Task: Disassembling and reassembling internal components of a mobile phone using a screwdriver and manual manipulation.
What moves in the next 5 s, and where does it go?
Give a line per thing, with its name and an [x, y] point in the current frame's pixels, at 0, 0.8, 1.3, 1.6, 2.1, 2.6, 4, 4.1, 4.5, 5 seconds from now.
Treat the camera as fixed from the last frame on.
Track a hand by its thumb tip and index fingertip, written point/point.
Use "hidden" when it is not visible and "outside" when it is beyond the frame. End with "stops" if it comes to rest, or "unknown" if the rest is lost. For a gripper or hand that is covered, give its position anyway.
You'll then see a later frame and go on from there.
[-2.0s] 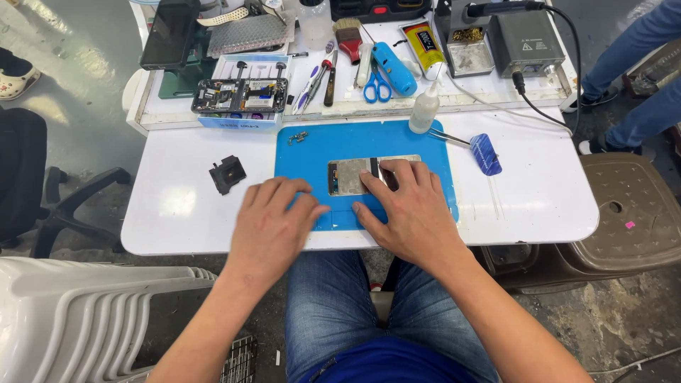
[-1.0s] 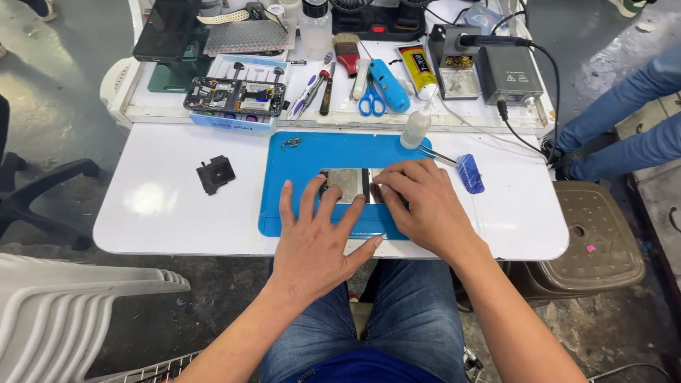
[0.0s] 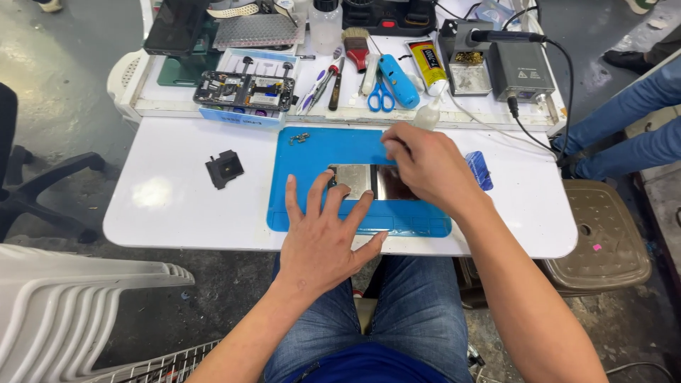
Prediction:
flexible black phone display: [373, 182] [377, 175] [379, 164] [381, 161] [380, 155] [350, 173] [256, 132] [255, 130] [249, 133] [250, 134]
opened foldable phone chassis: [244, 91] [244, 91] [244, 91] [244, 91] [244, 91] [244, 91] [422, 170] [428, 174] [427, 182] [426, 183]
left hand: [383, 234]/[368, 199] [374, 199]/[373, 170] [389, 189]/[391, 145] [395, 172]/[384, 144] [372, 159]/[379, 133] [333, 174]/[339, 141] [241, 136]/[237, 104] [240, 136]/[236, 105] [237, 142]/[234, 112] [230, 134]/[235, 109]
right hand: [389, 144]/[387, 149] [451, 177]/[441, 179] [426, 195]/[432, 169] [404, 183]/[406, 164] [404, 166]/[402, 156] [372, 110]/[376, 93] [428, 212]/[441, 147] [433, 216]/[448, 156] [430, 222]/[450, 166] [431, 221]/[451, 164]

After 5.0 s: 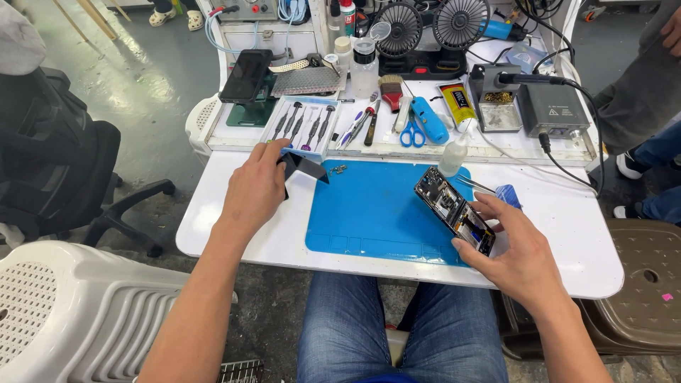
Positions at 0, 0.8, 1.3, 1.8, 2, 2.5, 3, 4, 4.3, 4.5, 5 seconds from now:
opened foldable phone chassis: [455, 211] [450, 213] [419, 217] [415, 219] [417, 219] [418, 220] [426, 207] [412, 211] [416, 201] [396, 193] [402, 212]
left hand: [281, 164]/[287, 143] [299, 166]/[293, 144] [402, 235]/[403, 180] [403, 240]/[411, 194] [406, 239]/[416, 199] [408, 240]/[415, 197] [410, 225]/[391, 177] [397, 223]/[404, 211] [396, 213]/[391, 190] [389, 215]/[403, 191] [381, 213]/[395, 189]
right hand: [458, 246]/[477, 193] [457, 242]/[475, 194] [433, 240]/[434, 190] [427, 243]/[427, 193] [431, 239]/[432, 198] [430, 237]/[435, 196] [424, 231]/[452, 188] [436, 216]/[430, 215] [434, 212]/[437, 211] [395, 231]/[394, 216] [428, 223]/[430, 217]

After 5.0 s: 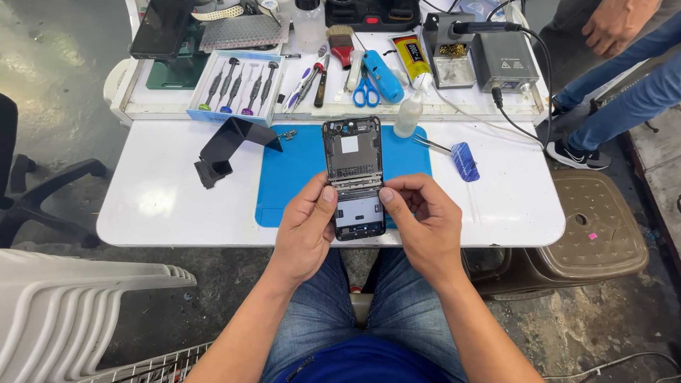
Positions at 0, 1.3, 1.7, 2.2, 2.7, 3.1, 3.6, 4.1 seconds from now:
opened foldable phone chassis: [355, 180] [358, 189] [373, 183] [361, 189] [356, 187] [363, 191] stops
red-capped precision screwdriver: [309, 83] [309, 83] [309, 83] [309, 83] [308, 68] [387, 121] [386, 144] [365, 156]
left hand: [332, 184]/[346, 156] [345, 164]/[369, 163] [389, 204]/[384, 158] [356, 210]/[354, 172] [356, 210]/[348, 169] [359, 214]/[351, 166] stops
right hand: [384, 190]/[386, 184] [476, 147]/[475, 136] [450, 137]/[440, 130] [316, 79]/[318, 83] [306, 46]/[315, 60] [372, 136]/[378, 104] [373, 158]/[393, 110] [363, 169]/[355, 132]

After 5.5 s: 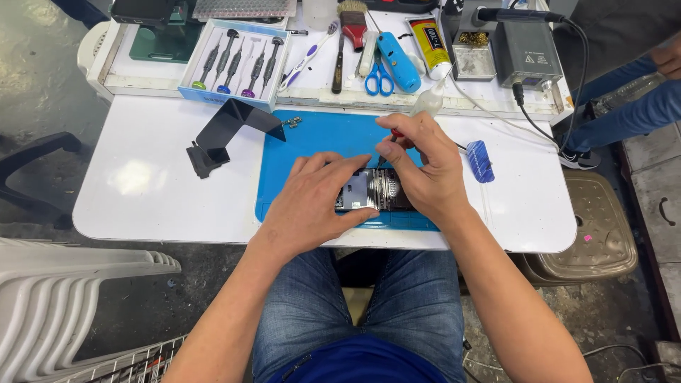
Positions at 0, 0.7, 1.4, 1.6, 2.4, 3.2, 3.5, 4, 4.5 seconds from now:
red-capped precision screwdriver: [386, 149] [391, 149] [393, 152] [392, 154] [395, 143] [420, 141] [420, 141] [430, 140] [425, 152]
left hand: [370, 215]/[369, 159] [374, 214]/[371, 161] [377, 216]/[373, 169] [379, 219]/[372, 172] [376, 217]/[366, 172] [371, 173]/[376, 166] [377, 174]/[379, 170] [343, 125]/[350, 126] [367, 190]/[368, 163]
right hand: [384, 144]/[384, 119] [390, 146]/[376, 123] [396, 150]/[386, 117] [391, 157]/[385, 121] [389, 154]/[394, 107] [407, 152]/[448, 100] [405, 153]/[448, 101] [417, 148]/[461, 100] [406, 162]/[443, 112]

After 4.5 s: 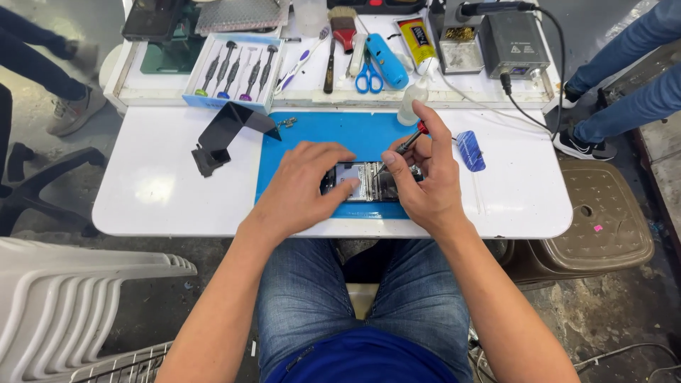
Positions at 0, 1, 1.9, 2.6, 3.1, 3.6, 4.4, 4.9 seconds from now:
red-capped precision screwdriver: [408, 144] [387, 162] [376, 174] [374, 180] [380, 173] [380, 173] [381, 171] [377, 177]
left hand: [353, 181]/[354, 156] [353, 202]/[352, 164] [353, 202]/[351, 165] [353, 204]/[351, 167] [354, 203]/[350, 167] [352, 203]/[350, 166] [353, 203]/[353, 175] [360, 206]/[362, 194]
right hand: [390, 153]/[420, 104] [376, 174]/[383, 132] [362, 183]/[366, 150] [363, 191]/[365, 153] [374, 179]/[373, 149] [386, 172]/[375, 146] [378, 178]/[373, 146] [382, 178]/[376, 146]

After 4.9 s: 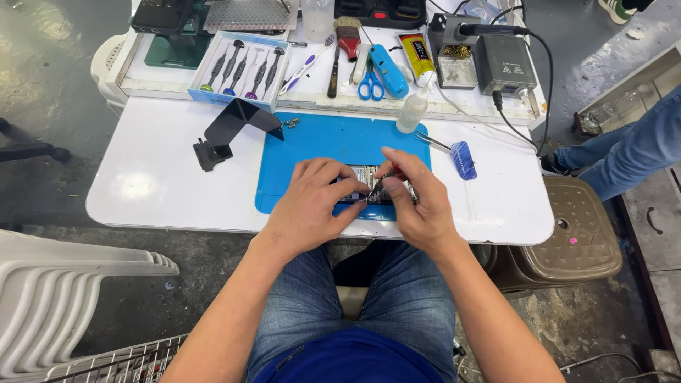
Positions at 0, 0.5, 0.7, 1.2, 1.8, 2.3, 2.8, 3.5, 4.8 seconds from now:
red-capped precision screwdriver: [383, 178] [389, 175] [390, 173] [396, 170] [417, 159] [422, 155] [418, 152] [416, 152] [441, 150]
left hand: [362, 206]/[364, 195] [360, 205]/[362, 194] [359, 205]/[362, 194] [361, 203]/[361, 194] [337, 124]/[336, 126] [331, 127]/[340, 123] [367, 191]/[368, 164] [369, 192]/[370, 164] [325, 129]/[326, 126]
right hand: [387, 179]/[384, 148] [385, 183]/[394, 142] [377, 185]/[393, 140] [382, 180]/[413, 130] [399, 166]/[439, 121] [405, 161]/[444, 118] [403, 154]/[431, 126] [400, 152]/[425, 132] [426, 149]/[458, 126]

